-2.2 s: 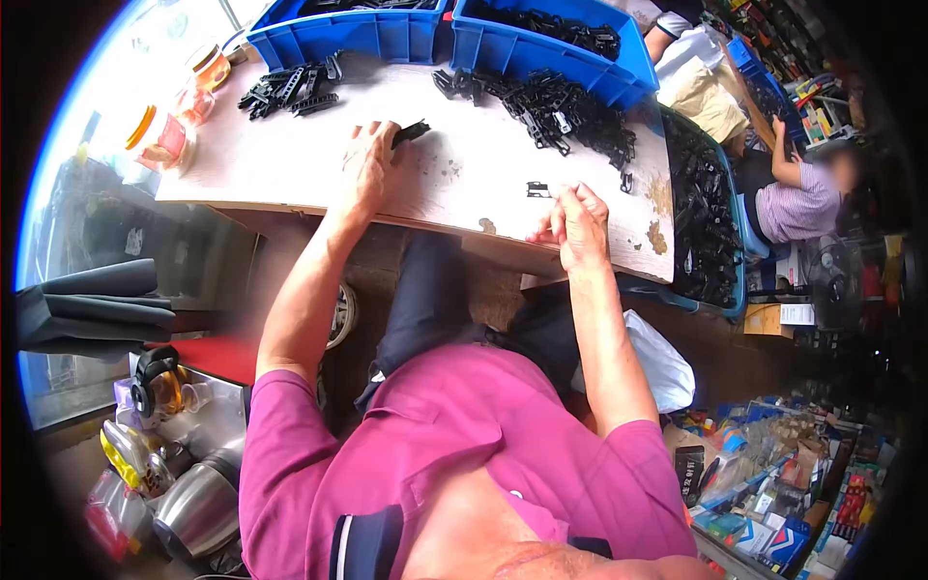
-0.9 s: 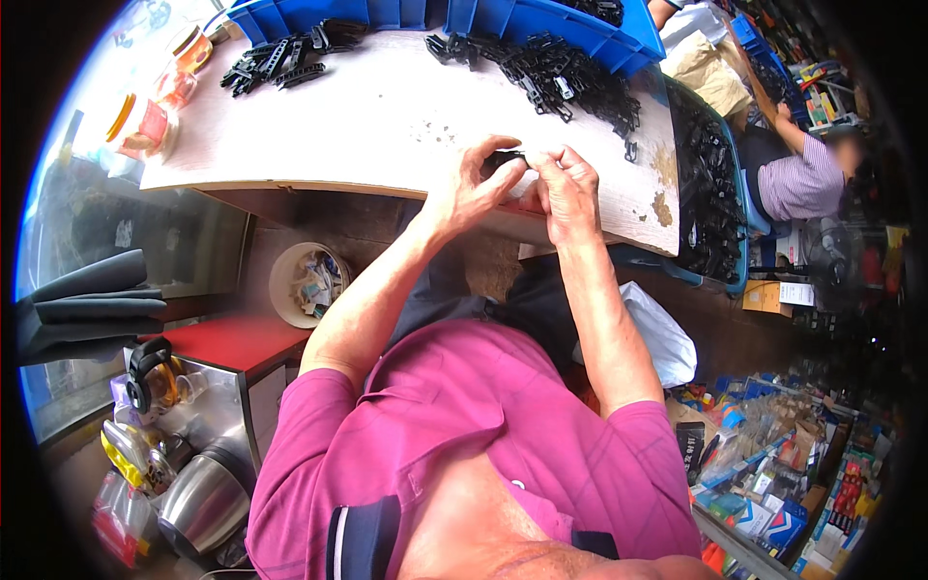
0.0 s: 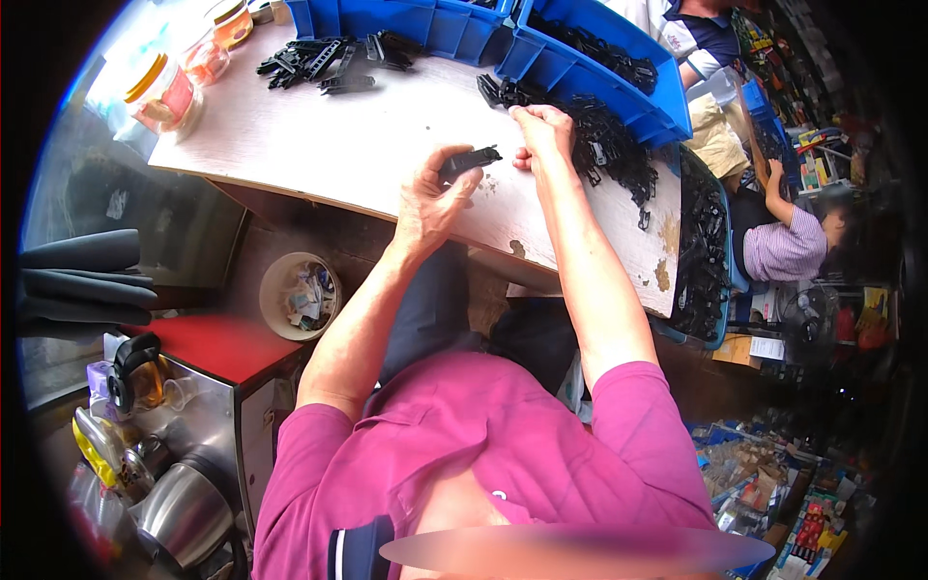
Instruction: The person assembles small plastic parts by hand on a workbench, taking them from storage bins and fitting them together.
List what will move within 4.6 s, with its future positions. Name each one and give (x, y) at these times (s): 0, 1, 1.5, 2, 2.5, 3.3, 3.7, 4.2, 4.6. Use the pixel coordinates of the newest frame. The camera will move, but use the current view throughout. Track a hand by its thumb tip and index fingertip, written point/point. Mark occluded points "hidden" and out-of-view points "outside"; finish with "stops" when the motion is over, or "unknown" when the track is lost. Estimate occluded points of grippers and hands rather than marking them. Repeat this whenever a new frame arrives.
long black plastic body: (468, 159) (464, 156) (480, 143) (489, 156) (506, 181) (499, 186) (511, 190) (521, 200) (562, 211)
black plastic cover: (513, 99) (523, 147) (506, 161) (510, 172) (531, 178) hidden hidden hidden hidden
left hand: (479, 173)/(471, 151) (471, 168)/(461, 146) (489, 153)/(482, 135) (499, 167)/(489, 148) (508, 193)/(508, 175) (507, 184)/(506, 183) (506, 181)/(505, 183) (512, 189)/(513, 196) (535, 199)/(532, 207)
right hand: (513, 109)/(521, 115) (519, 155)/(532, 161) (510, 174)/(515, 176) (513, 182)/(511, 191) (546, 175)/(545, 190) (541, 176)/(525, 195) (533, 183)/(522, 201) (544, 190)/(530, 211) (592, 211)/(579, 236)

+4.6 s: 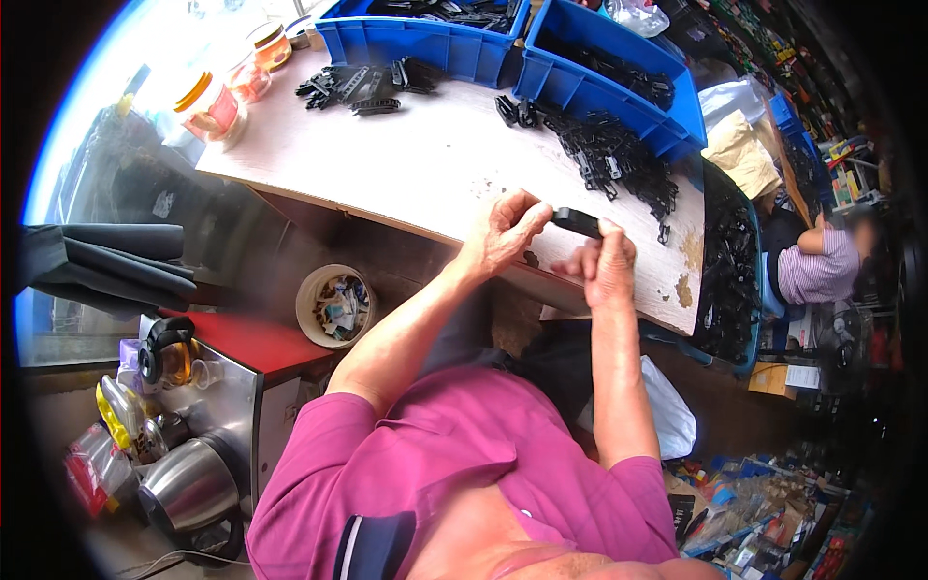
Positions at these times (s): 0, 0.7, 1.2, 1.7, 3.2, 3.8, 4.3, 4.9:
small black pronged clip: (664, 233) (664, 233) (667, 227) (588, 237) (583, 237) (586, 222) (573, 227) hidden
long black plastic body: (376, 106) (376, 106) (376, 106) (376, 106) (440, 135) (552, 212) (553, 221) (468, 162)
left hand: (547, 209)/(545, 217) (544, 220)/(539, 222) (552, 229)/(545, 227) (583, 234)/(590, 215) (444, 137)/(438, 115) (549, 222)/(550, 206) (561, 234)/(564, 216) (475, 161)/(473, 158)
right hand: (606, 221)/(593, 247) (686, 247)/(683, 251) (664, 234)/(663, 238) (599, 242)/(598, 253) (599, 232)/(595, 241) (603, 220)/(600, 235) (583, 220)/(582, 229) (553, 173)/(560, 179)

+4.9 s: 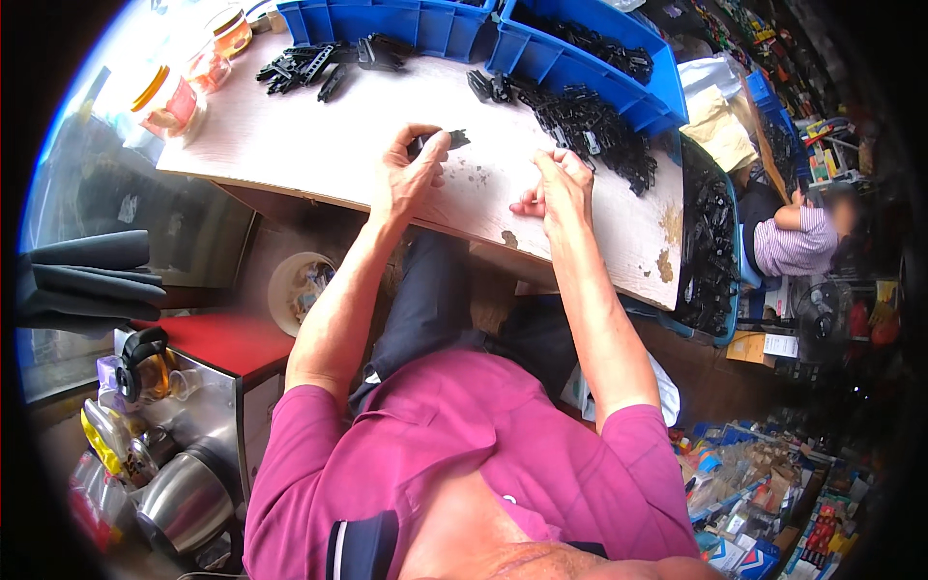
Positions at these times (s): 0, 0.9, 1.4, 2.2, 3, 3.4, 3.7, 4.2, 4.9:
long black plastic body: (441, 142) (435, 133) (490, 126) (506, 165) (515, 179) (526, 198) (531, 200) (651, 212) hidden
black plastic cover: hidden (515, 119) (514, 154) (523, 164) hidden hidden hidden hidden hidden
black plastic cover: hidden (513, 102) (522, 142) stops
left hand: (449, 140)/(446, 137) (446, 146)/(438, 126) (499, 132)/(491, 118) (502, 176)/(503, 154) (505, 170)/(507, 172) (512, 182)/(512, 189) (517, 184)/(516, 192) (524, 161)/(518, 142) (420, 93)/(415, 72)
right hand: (531, 151)/(537, 156) (526, 111)/(524, 121) (529, 153)/(522, 166) (543, 155)/(540, 173) (531, 172)/(532, 187) (540, 183)/(533, 205) (543, 188)/(539, 207) (669, 220)/(654, 230) (592, 173)/(596, 176)

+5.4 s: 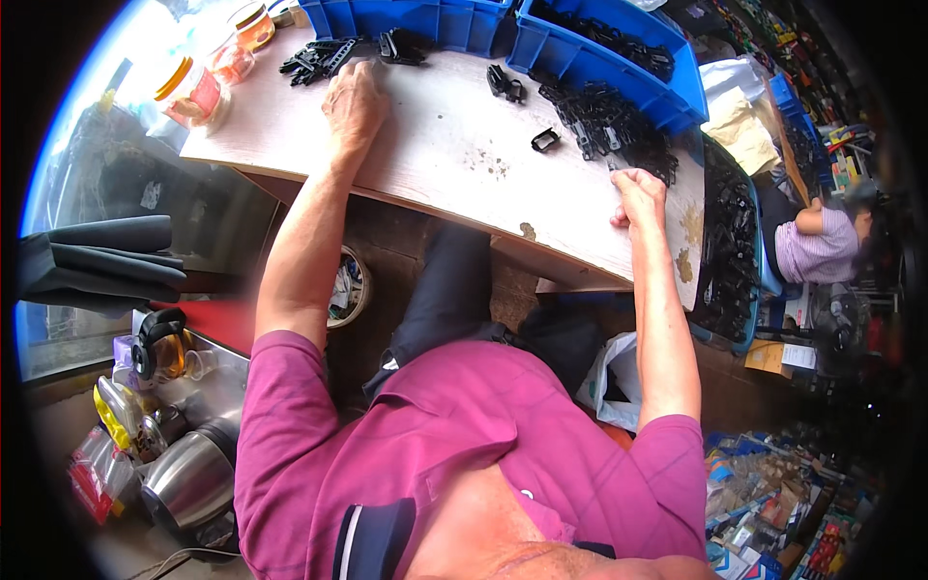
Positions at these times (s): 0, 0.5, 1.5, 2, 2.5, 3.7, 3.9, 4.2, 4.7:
long black plastic body: (361, 65) (453, 108) (460, 112) (469, 116) (533, 173) (515, 161) (507, 159) (498, 141) (514, 143)
small black pronged clip: (615, 165) (597, 188) (542, 185) (548, 189) (565, 175) hidden hidden hidden hidden
left hand: (372, 85)/(372, 67) (466, 137)/(466, 118) (530, 167)/(529, 164) (460, 126)/(465, 109) (532, 183)/(533, 163) (526, 169)/(518, 155) (516, 170)/(506, 148) (506, 146)/(497, 133) (520, 149)/(512, 133)
right hand: (615, 172)/(615, 177) (607, 186)/(605, 198) (556, 183)/(553, 195) (569, 182)/(562, 189) (583, 169)/(577, 183) (553, 130)/(561, 148) (534, 133)/(544, 155) (549, 137)/(550, 156) (537, 163)/(535, 170)

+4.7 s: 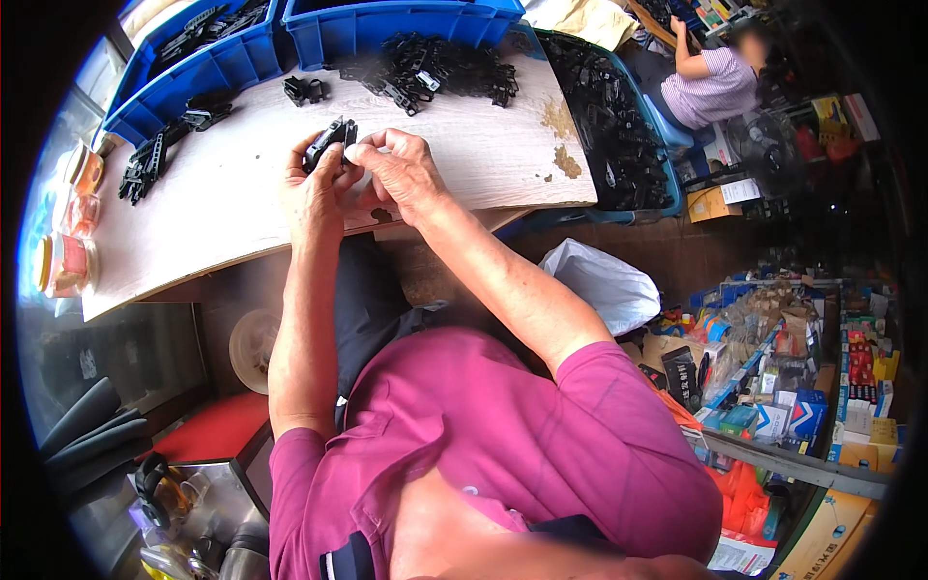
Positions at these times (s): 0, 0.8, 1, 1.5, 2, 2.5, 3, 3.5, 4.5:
black plastic cover: (349, 138) (372, 132) (376, 134) (374, 138) (379, 137) (376, 148) (379, 161) hidden hidden
long black plastic body: (325, 144) (360, 157) (364, 158) (362, 162) (350, 156) (359, 162) (367, 172) (368, 160) (391, 165)
left hand: (335, 146)/(323, 134) (367, 168)/(362, 153) (371, 168)/(366, 154) (371, 168)/(370, 156) (364, 143)/(364, 151) (374, 165)/(369, 155) (373, 184)/(376, 161) (368, 161)/(367, 158) (370, 167)/(374, 166)
right hand: (354, 149)/(359, 156) (383, 125)/(381, 134) (382, 133)/(379, 142) (384, 138)/(381, 147) (379, 145)/(372, 150) (392, 138)/(390, 154) (391, 141)/(399, 159) (393, 138)/(383, 161) (415, 142)/(411, 169)

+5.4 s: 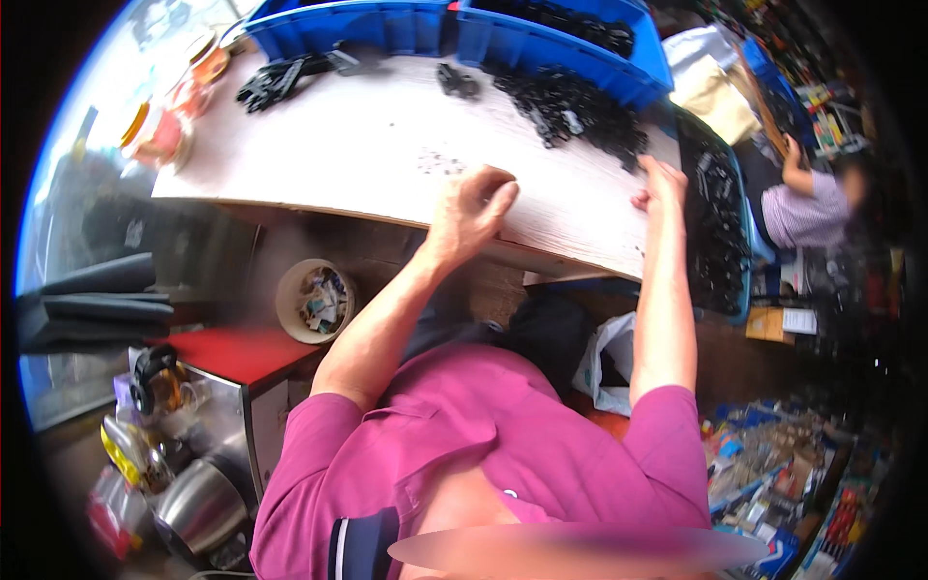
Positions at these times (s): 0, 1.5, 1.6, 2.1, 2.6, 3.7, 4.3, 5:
small black pronged clip: (635, 164) (534, 178) (534, 177) (530, 174) (539, 186) (522, 180) hidden hidden
long black plastic body: hidden (345, 71) (347, 74) (386, 113) (408, 135) (502, 182) (455, 163) (445, 151)
left hand: (515, 190)/(513, 186) (352, 90)/(355, 73) (352, 94)/(358, 77) (378, 117)/(369, 109) (404, 148)/(399, 132) (506, 191)/(509, 170) (457, 157)/(459, 154) (454, 165)/(446, 143)
right hand: (645, 156)/(645, 165) (551, 176)/(552, 184) (551, 177)/(552, 185) (548, 174)/(546, 181) (556, 176)/(556, 191) (535, 170)/(536, 181) (507, 153)/(515, 160) (470, 85)/(478, 75)

